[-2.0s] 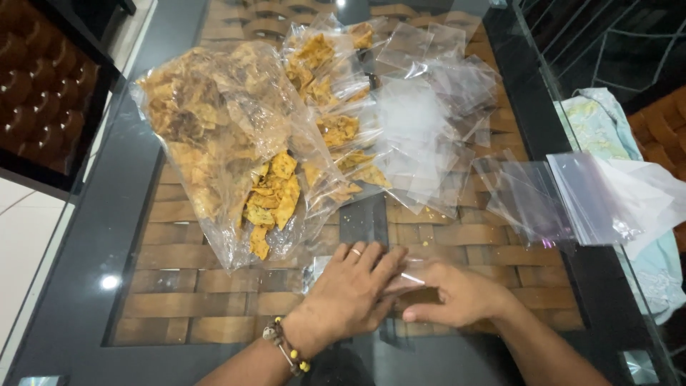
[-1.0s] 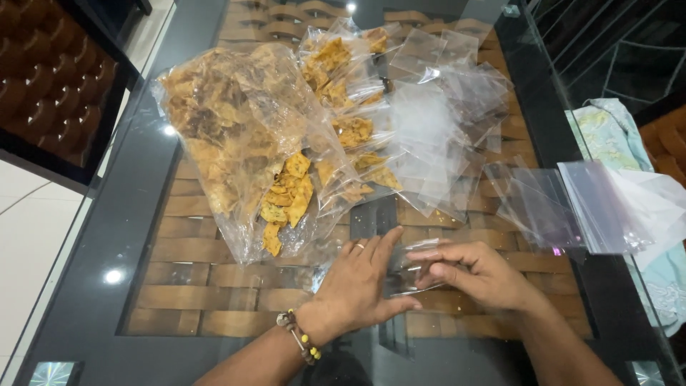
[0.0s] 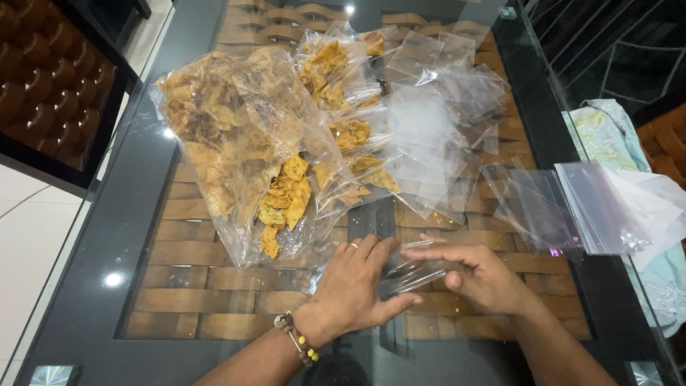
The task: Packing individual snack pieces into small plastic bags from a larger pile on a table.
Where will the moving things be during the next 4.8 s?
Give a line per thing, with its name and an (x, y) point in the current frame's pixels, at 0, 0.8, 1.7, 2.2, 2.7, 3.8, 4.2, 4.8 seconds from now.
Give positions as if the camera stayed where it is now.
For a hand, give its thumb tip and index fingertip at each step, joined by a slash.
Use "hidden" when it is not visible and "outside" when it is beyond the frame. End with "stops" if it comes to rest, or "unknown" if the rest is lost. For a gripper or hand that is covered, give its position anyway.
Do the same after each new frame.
small clear plastic bag: (407, 274) (407, 266) (430, 314) (422, 317) (414, 320) (424, 313) (422, 299) (386, 256)
long yellow snack chip: hidden hidden hidden hidden hidden hidden (336, 230) (453, 218)
left hand: (419, 298)/(396, 243) (415, 293)/(394, 236) (425, 343)/(428, 280) (419, 331)/(432, 281) (417, 338)/(415, 292) (418, 336)/(413, 281) (417, 321)/(410, 260) (404, 279)/(374, 215)
right hand: (448, 280)/(405, 257) (459, 266)/(421, 248) (329, 267)/(308, 238) (210, 218)/(200, 160) (246, 168)/(234, 115) (295, 174)/(250, 159) (369, 253)/(344, 234) (450, 230)/(452, 208)

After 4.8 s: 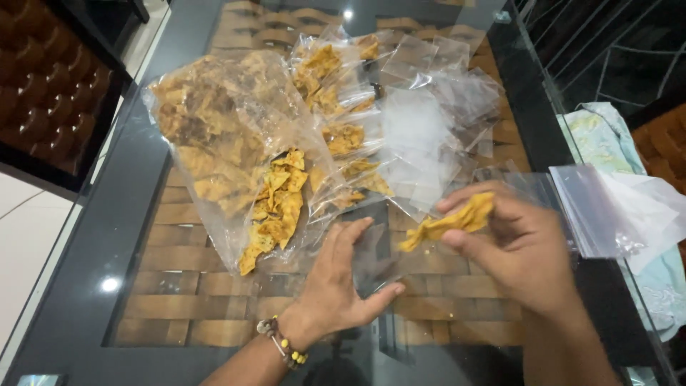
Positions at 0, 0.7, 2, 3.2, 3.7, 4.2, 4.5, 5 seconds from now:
small clear plastic bag: (381, 261) (379, 265) (379, 260) (374, 279) (409, 296) (410, 350) (410, 379) (404, 337)
long yellow snack chip: (448, 222) (402, 246) (386, 247) (370, 286) (406, 320) (402, 331) (400, 337) (396, 347)
left hand: (399, 284)/(368, 220) (401, 291)/(370, 222) (402, 288)/(364, 220) (406, 293)/(363, 222) (387, 353)/(429, 322) unknown
right hand: (445, 235)/(447, 213) (395, 263)/(410, 258) (403, 237)/(380, 237) (393, 284)/(388, 285) (453, 278)/(429, 275) (275, 244)/(274, 226) (272, 229)/(252, 215) (272, 197)/(272, 196)

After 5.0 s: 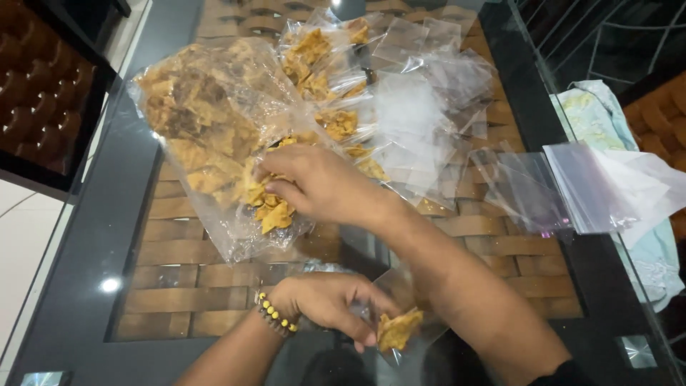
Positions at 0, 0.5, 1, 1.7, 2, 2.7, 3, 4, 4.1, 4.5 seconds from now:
small clear plastic bag: (405, 320) (403, 279) (404, 269) (406, 266) (408, 265) (418, 287) (415, 310) (415, 291) (416, 280) (401, 248)
long yellow snack chip: (398, 329) (400, 282) (398, 276) (402, 279) (401, 280) (410, 299) hidden hidden hidden hidden
flat yellow snack chip: (257, 189) (482, 203) (418, 228) (412, 243) (426, 244) (403, 276) hidden hidden hidden hidden
folded yellow snack chip: hidden hidden hidden hidden hidden hidden hidden (442, 195) (477, 203) (426, 216)
left hand: (375, 348)/(401, 339) (385, 305)/(408, 281) (387, 297)/(411, 274) (389, 302)/(400, 293) (389, 304)/(393, 293) (395, 321)/(420, 287) (392, 354)/(419, 334) (396, 330)/(412, 310) (402, 311)/(415, 286) (401, 280)/(407, 256)
right hand: (268, 187)/(267, 185) (488, 207)/(462, 180) (440, 236)/(417, 224) (431, 244)/(426, 238) (444, 244)/(445, 248) (420, 278)/(409, 271) (427, 236)/(415, 239) (443, 198)/(426, 188) (480, 211)/(466, 192) (442, 229)/(428, 216)

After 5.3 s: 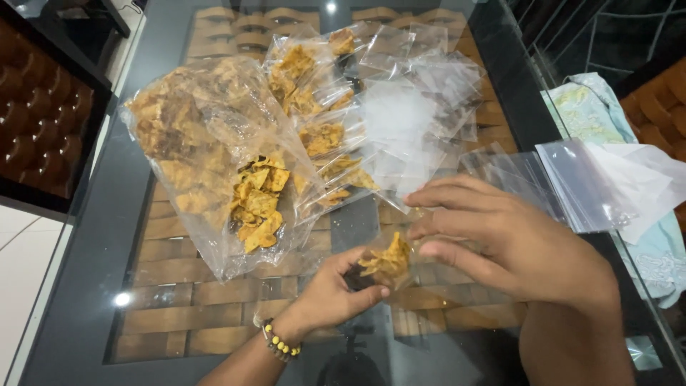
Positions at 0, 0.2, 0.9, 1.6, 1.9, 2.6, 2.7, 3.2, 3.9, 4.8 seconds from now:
small clear plastic bag: (392, 259) (384, 251) (401, 339) (394, 378) (388, 368) (386, 323) (388, 298) (387, 255) (391, 253) (400, 275)
folded yellow snack chip: (394, 253) (383, 238) hidden hidden hidden hidden hidden hidden hidden hidden
thin yellow snack chip: hidden hidden hidden hidden hidden (292, 201) (354, 187) (412, 224) (393, 238) hidden
left hand: (391, 292)/(396, 269) (389, 288)/(389, 261) (376, 376)/(381, 369) outside outside (366, 352)/(387, 332) (374, 332)/(392, 304) (380, 282)/(387, 260) (381, 275)/(383, 239) (401, 301)/(399, 250)
right hand: (430, 252)/(407, 242) (424, 264)/(395, 223) (395, 185)/(381, 180) (265, 237)/(251, 229) (262, 201)/(237, 184) (329, 195)/(299, 190) (394, 181)/(376, 161) (430, 213)/(421, 191) (420, 233)/(411, 227) (406, 253)/(375, 214)

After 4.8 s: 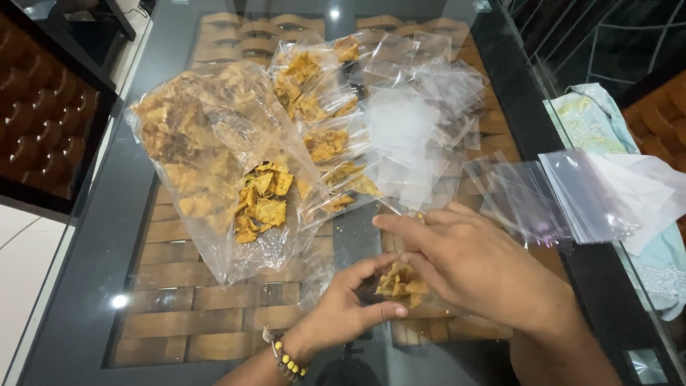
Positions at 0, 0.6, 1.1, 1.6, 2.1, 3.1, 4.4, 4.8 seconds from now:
small clear plastic bag: (403, 283) (393, 274) (386, 285) (400, 268) (433, 248) (292, 5) (285, 53) (285, 53)
small clear plastic bag: hidden hidden hidden hidden hidden hidden (441, 191) (411, 233)
left hand: (404, 310)/(402, 258) (396, 310)/(408, 279) (401, 323)/(403, 290) (402, 314)/(403, 288) (394, 294)/(401, 288) (406, 332)/(418, 314) (411, 319)/(416, 294) (395, 282)/(377, 233)
right hand: (410, 261)/(379, 222) (421, 285)/(387, 223) (409, 285)/(383, 259) (433, 267)/(412, 248) (481, 234)/(463, 210) outside (418, 197)/(431, 166) (433, 215)/(423, 192)

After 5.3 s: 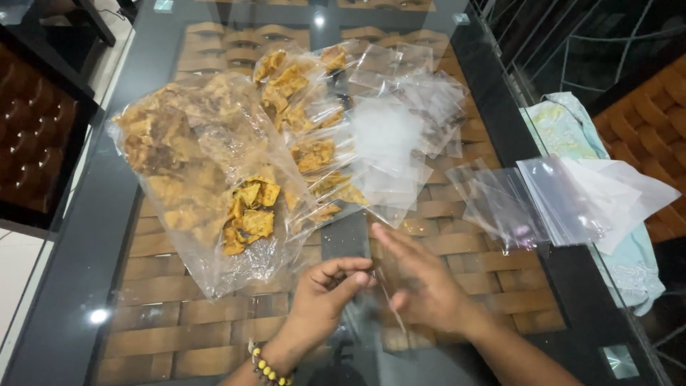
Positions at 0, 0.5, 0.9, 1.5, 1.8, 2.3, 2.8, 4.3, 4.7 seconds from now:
small clear plastic bag: (386, 287) (410, 255) (400, 253) (387, 320) (394, 329) (392, 329) (383, 327) (378, 305) (383, 301)
left hand: (366, 278)/(370, 264) (353, 269)/(358, 253) (361, 275)/(366, 254) (401, 335)/(397, 288) (391, 316)/(398, 289) (382, 301)/(379, 298) (373, 289)/(372, 296) (370, 341)/(379, 243) (377, 338)/(389, 258)
right hand: (393, 301)/(378, 233) (434, 218)/(419, 214) (417, 247)/(431, 270) (388, 312)/(431, 301) (403, 301)/(426, 304) (408, 285)/(420, 304) (423, 329)/(380, 285) (408, 334)/(364, 315) (396, 358)/(356, 315)

